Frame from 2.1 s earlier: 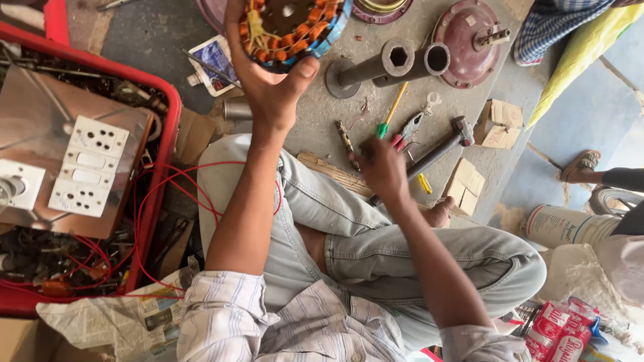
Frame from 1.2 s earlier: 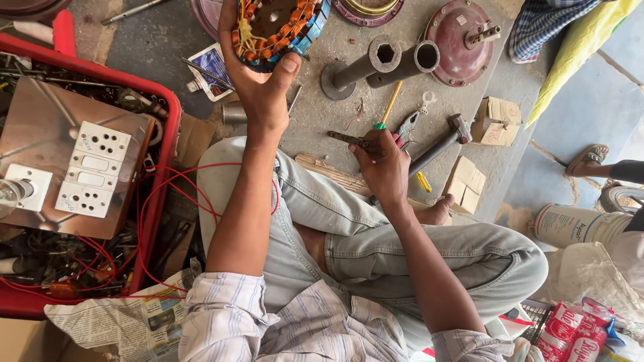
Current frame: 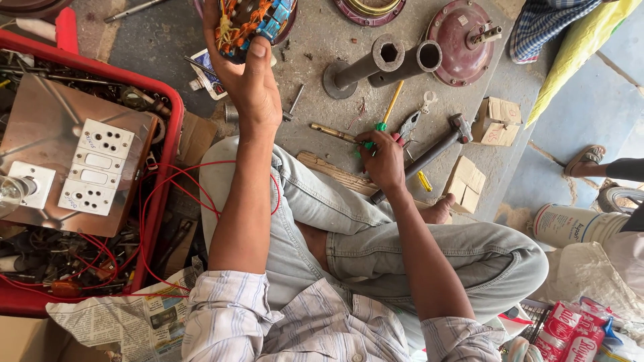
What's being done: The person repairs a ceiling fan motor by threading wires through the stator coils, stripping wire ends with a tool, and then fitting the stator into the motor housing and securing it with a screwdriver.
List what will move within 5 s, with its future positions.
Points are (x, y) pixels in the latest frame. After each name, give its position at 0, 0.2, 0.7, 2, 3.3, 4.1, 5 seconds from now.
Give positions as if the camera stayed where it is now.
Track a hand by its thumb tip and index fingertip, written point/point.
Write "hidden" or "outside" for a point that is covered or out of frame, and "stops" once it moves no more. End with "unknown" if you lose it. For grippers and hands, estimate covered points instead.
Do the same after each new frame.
fan stator with copper coils: (254, 20) (257, 22) (260, 21) (394, 132) (418, 168) (414, 163) (433, 162)
steel motor shaft: (337, 134) (324, 137) (323, 127) (382, 129) (394, 160) (392, 155) (430, 175)
left hand: (259, 53)/(219, 5) (263, 52)/(224, 5) (271, 59)/(222, 4) (421, 202)/(353, 97) (449, 238)/(398, 126) (446, 226)/(391, 122) (436, 222)/(413, 177)
right hand: (361, 148)/(360, 138) (350, 155)/(343, 142) (340, 141)/(345, 120) (411, 168)/(414, 144) (423, 168)/(397, 151) (401, 184)/(397, 164) (487, 183)/(425, 139)

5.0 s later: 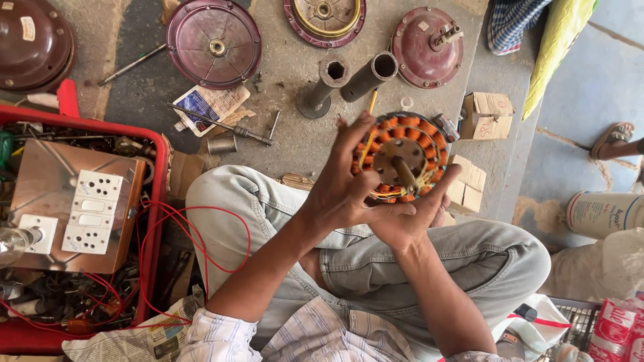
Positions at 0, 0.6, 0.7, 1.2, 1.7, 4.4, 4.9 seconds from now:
fan stator with copper coils: (401, 158) (423, 144) (436, 132) (372, 55) (340, 68) (345, 53) (345, 53)
steel motor shaft: (404, 171) (423, 157) (427, 142) (379, 53) hidden (347, 45) (347, 45)
left hand: (410, 216)/(376, 174) (411, 195)/(375, 178) (403, 190)/(381, 176) (362, 142)/(367, 133) (366, 156)/(353, 137) unknown
right hand: (463, 170)/(395, 137) (479, 159)/(438, 118) (494, 153)/(456, 105) (339, 88)/(397, 51) (313, 122)/(355, 45) (372, 167)/(373, 149) (384, 186)/(384, 164)

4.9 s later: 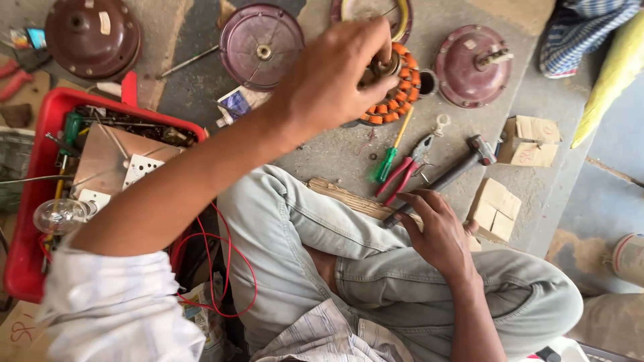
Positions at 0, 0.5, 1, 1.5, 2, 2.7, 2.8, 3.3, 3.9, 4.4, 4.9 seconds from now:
hammer with dark handle: (448, 176) (448, 176) (448, 176) (448, 176) (448, 176) (448, 176) (448, 176) (448, 176) (449, 179) (458, 177) (484, 160)
switchboard box with bulb: (121, 171) (121, 171) (127, 212) (75, 229) outside outside outside hidden hidden hidden hidden
round metal bearing: (385, 65) (372, 72) (372, 72) (372, 72) (372, 72) (372, 72) (372, 72) (372, 72) hidden hidden hidden
short metal socket sleeve: hidden hidden hidden hidden hidden hidden hidden (121, 119) (371, 83) (371, 85) (377, 77)
left hand: (387, 72)/(374, 51) (336, 124)/(312, 67) (147, 249)/(139, 250) (76, 274)/(86, 258) outside (118, 138)/(107, 147) (122, 139)/(111, 148) (143, 106)/(129, 119) (380, 92)/(355, 59) (386, 100)/(373, 59) (388, 95)/(372, 58)
right hand: (398, 216)/(401, 194) (409, 234)/(409, 211) (400, 234)/(399, 211) (388, 216)/(387, 197) (385, 207)/(383, 190) (389, 209)/(387, 192) (393, 206)/(392, 189) (414, 202)/(419, 190) (427, 181)/(453, 176) (444, 178)/(466, 173) (472, 189)/(478, 156)

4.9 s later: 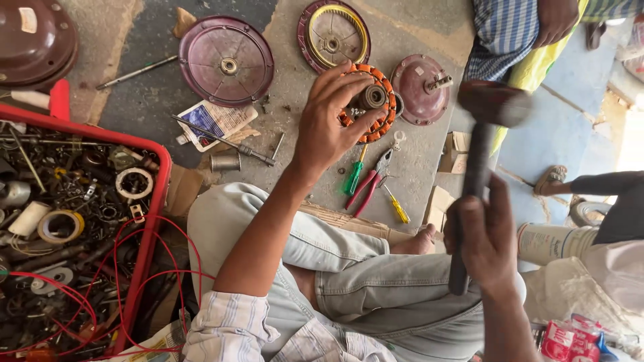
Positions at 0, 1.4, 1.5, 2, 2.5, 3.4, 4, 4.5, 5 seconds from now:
hammer with dark handle: (477, 171) (421, 141) (442, 144) (421, 141) (413, 139) (575, 193) (475, 197) (478, 186) (509, 185)
left hand: (383, 114)/(368, 80) (382, 112)/(369, 76) (381, 110)/(371, 76) (382, 106)/(371, 71) (380, 111)/(367, 73) (375, 106)/(359, 72) (372, 112)/(361, 78) (363, 113)/(357, 81) (378, 107)/(366, 75)
right hand: (469, 196)/(467, 169) (422, 173)/(430, 159) (449, 182)/(455, 161) (468, 176)/(470, 170) (421, 168)/(422, 142) (515, 173)/(528, 176) (457, 175)/(459, 138) (440, 159)/(449, 158) (449, 173)/(459, 138)

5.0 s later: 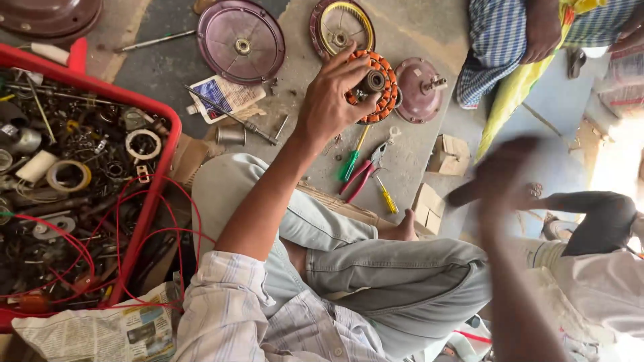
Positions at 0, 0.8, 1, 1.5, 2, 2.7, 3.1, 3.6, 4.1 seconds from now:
hammer with dark handle: (488, 179) (456, 119) (561, 152) (488, 124) (423, 125) (546, 117) (432, 126) (440, 125) (421, 129)
short metal socket sleeve: (372, 81) (362, 92) (368, 86) (371, 86) (368, 84) (368, 83) (355, 88) (357, 86) (352, 88)
right hand: (437, 163)/(446, 131) (458, 172)/(461, 151) (449, 159)/(460, 130) (483, 147)/(490, 115) (431, 148)/(436, 117) (502, 148)/(495, 147) (462, 163)/(464, 153) (453, 159)/(450, 146) (440, 165)/(444, 132)

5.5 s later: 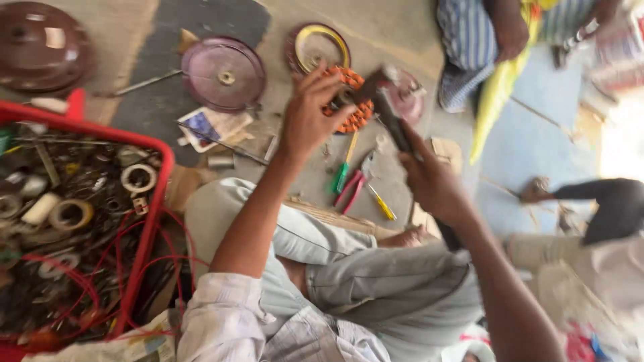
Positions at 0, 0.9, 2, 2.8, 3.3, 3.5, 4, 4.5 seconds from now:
fan stator with copper coils: (345, 101) (345, 101) (345, 101) (345, 101) (345, 101) (341, 84) (412, 53) (348, 92)
steel motor shaft: hidden hidden hidden (342, 93) (369, 81) (383, 75) (424, 57) (361, 98)
hammer with dark handle: (402, 141) (467, 150) (430, 138) (388, 209) (378, 216) stops
short metal socket sleeve: (343, 99) (358, 68) (364, 85) (200, 89) (208, 98) (212, 102) (221, 112) (221, 112)
left hand: (358, 102)/(349, 74) (369, 83)/(353, 55) (362, 100)/(357, 71) (212, 90)/(195, 83) (217, 106)/(214, 96) (233, 99)/(222, 79) (325, 97)/(334, 72) (317, 97)/(323, 84)
right hand: (411, 158)/(413, 121) (465, 174)/(488, 141) (426, 152)/(438, 121) (364, 218)/(382, 194) (317, 132)/(358, 45) (320, 130)/(340, 41) (461, 61)/(434, 22) (373, 99)/(359, 87)

